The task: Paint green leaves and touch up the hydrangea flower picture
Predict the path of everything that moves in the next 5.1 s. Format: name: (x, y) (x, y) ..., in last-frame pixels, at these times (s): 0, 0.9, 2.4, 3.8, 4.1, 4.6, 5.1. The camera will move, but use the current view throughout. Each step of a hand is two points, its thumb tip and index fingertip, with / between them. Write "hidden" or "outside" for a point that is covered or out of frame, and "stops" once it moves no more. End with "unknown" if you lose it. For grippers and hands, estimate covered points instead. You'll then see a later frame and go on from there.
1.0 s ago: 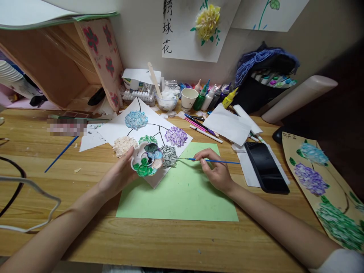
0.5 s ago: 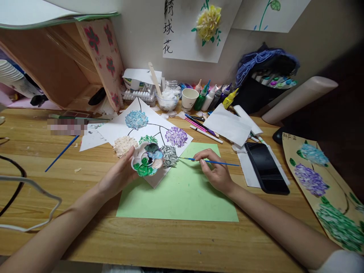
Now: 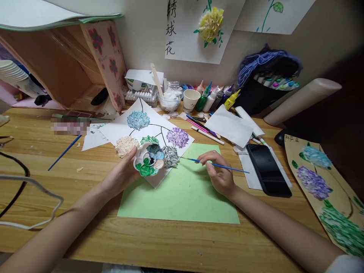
small round paint palette: (150, 159) (152, 161) (149, 159) (157, 163) (149, 157) stops
thin blue paintbrush: (215, 165) (218, 170) (211, 166) (200, 173) (215, 170) (211, 171) (212, 169)
left hand: (137, 146)/(155, 146) (139, 149)/(156, 148) (136, 146)/(155, 144) (147, 150)/(163, 150) (136, 145)/(154, 145) stops
right hand: (206, 162)/(201, 164) (219, 170)/(204, 167) (208, 161)/(199, 168) (202, 180)/(188, 172) (211, 164)/(205, 173) (207, 165)/(200, 174) (209, 164)/(201, 172)

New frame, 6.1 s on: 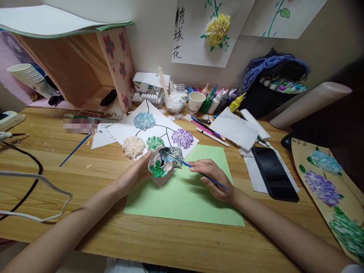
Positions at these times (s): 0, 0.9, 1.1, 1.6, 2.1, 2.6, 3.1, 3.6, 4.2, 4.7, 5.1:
small round paint palette: (162, 162) (154, 155) (153, 155) (153, 155) (153, 154) (153, 155) (155, 156) (162, 163) (159, 161) (152, 154) (153, 154)
thin blue paintbrush: (198, 171) (218, 171) (216, 170) (214, 170) (215, 172) (217, 175) (223, 175) (197, 174) (212, 175) (216, 178) (217, 176)
left hand: (153, 148)/(168, 149) (143, 143)/(161, 143) (143, 143)/(159, 143) (142, 143)/(157, 142) (142, 143)/(158, 141) (142, 143)/(158, 142) (143, 143)/(160, 144) (154, 149)/(171, 151) (149, 148)/(167, 148) (140, 141)/(157, 139) (141, 141)/(159, 141)
right hand: (202, 178)/(189, 170) (218, 168)/(210, 173) (216, 167)/(208, 173) (215, 167)/(208, 174) (215, 168)/(208, 175) (218, 173)/(209, 179) (224, 174)/(214, 178) (204, 182)/(189, 174) (217, 181)/(202, 174) (217, 176)/(207, 180) (218, 174)/(209, 179)

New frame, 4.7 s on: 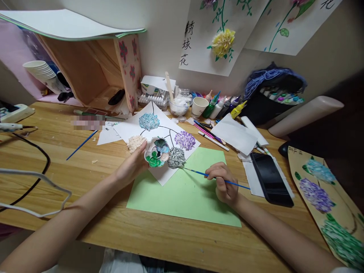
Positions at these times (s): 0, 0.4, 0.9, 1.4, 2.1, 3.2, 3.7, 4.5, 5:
small round paint palette: (157, 152) (158, 153) (157, 153) (158, 153) (158, 153) (165, 160) (164, 160) (158, 154) (158, 155)
thin blue paintbrush: (216, 178) (217, 176) (215, 178) (216, 180) (215, 179) (203, 175) (219, 174) (219, 169) (218, 168)
left hand: (147, 139)/(162, 139) (148, 139)/(163, 141) (148, 141)/(164, 140) (148, 140)/(164, 140) (147, 140)/(162, 139) (158, 147)/(173, 149) (156, 146)/(171, 148) (149, 142)/(163, 142) (149, 141)/(164, 142)
right hand: (217, 177)/(208, 180) (219, 175)/(210, 179) (215, 177)/(206, 180) (216, 179)/(206, 182) (216, 179)/(206, 181) (208, 185)/(194, 176) (225, 179)/(211, 175) (222, 167)/(211, 172) (221, 165)/(211, 170)

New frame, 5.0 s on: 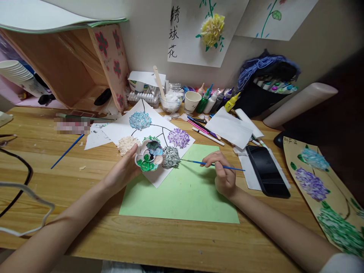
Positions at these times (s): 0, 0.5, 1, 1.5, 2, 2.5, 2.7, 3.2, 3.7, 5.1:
small round paint palette: (150, 156) (149, 156) (153, 159) (154, 160) (151, 158) (151, 158) (151, 158) (152, 158) (156, 164) (140, 147)
thin blue paintbrush: (213, 165) (213, 166) (205, 172) (198, 172) (211, 168) (210, 167) (207, 168) (216, 168) (198, 173) (208, 162)
left hand: (138, 143)/(155, 142) (138, 143)/(155, 143) (143, 146)/(159, 146) (145, 147)/(161, 147) (140, 144)/(157, 143) (140, 144)/(156, 142) (139, 144)/(156, 143) (142, 145)/(159, 146) (148, 151)/(166, 152) (126, 135)/(145, 132)
right hand: (216, 162)/(206, 169) (216, 163)/(207, 170) (210, 178)/(196, 173) (205, 181)/(190, 174) (214, 168)/(202, 171) (214, 166)/(202, 170) (212, 168)/(200, 172) (222, 169)/(210, 171) (204, 181)/(189, 176) (216, 160)/(204, 166)

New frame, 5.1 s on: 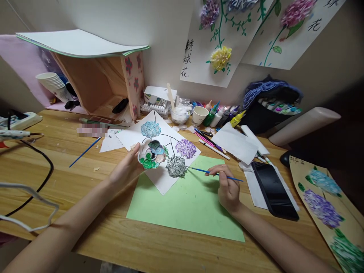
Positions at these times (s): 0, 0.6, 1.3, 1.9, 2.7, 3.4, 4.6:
small round paint palette: (152, 154) (148, 151) (144, 148) (145, 149) (154, 159) (147, 151) (151, 155)
thin blue paintbrush: (215, 174) (200, 169) (188, 169) (186, 169) (193, 165) (196, 160) (183, 163)
left hand: (142, 142)/(157, 140) (136, 139)/(154, 137) (131, 137)/(149, 134) (133, 137)/(150, 134) (143, 146)/(160, 148) (136, 139)/(152, 138) (141, 142)/(157, 142)
right hand: (223, 172)/(211, 177) (201, 165)/(193, 173) (193, 167)/(187, 174) (189, 167)/(182, 173) (198, 168)/(184, 166) (200, 157)/(190, 166) (188, 169)/(175, 166)

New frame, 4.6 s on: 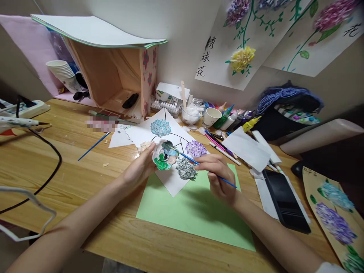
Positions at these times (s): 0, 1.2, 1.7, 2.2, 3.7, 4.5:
small round paint palette: (165, 155) (161, 150) (158, 147) (92, 141) (91, 140) (82, 134)
thin blue paintbrush: (205, 168) (209, 166) (215, 165) hidden (108, 150) (107, 153)
left hand: (156, 141)/(172, 142) (153, 137)/(167, 137) (147, 134)/(163, 134) (75, 135)/(95, 132) (77, 133)/(76, 130) (130, 125)/(134, 126)
right hand: (211, 174)/(195, 169) (210, 162)/(201, 171) (216, 163)/(204, 168) unknown

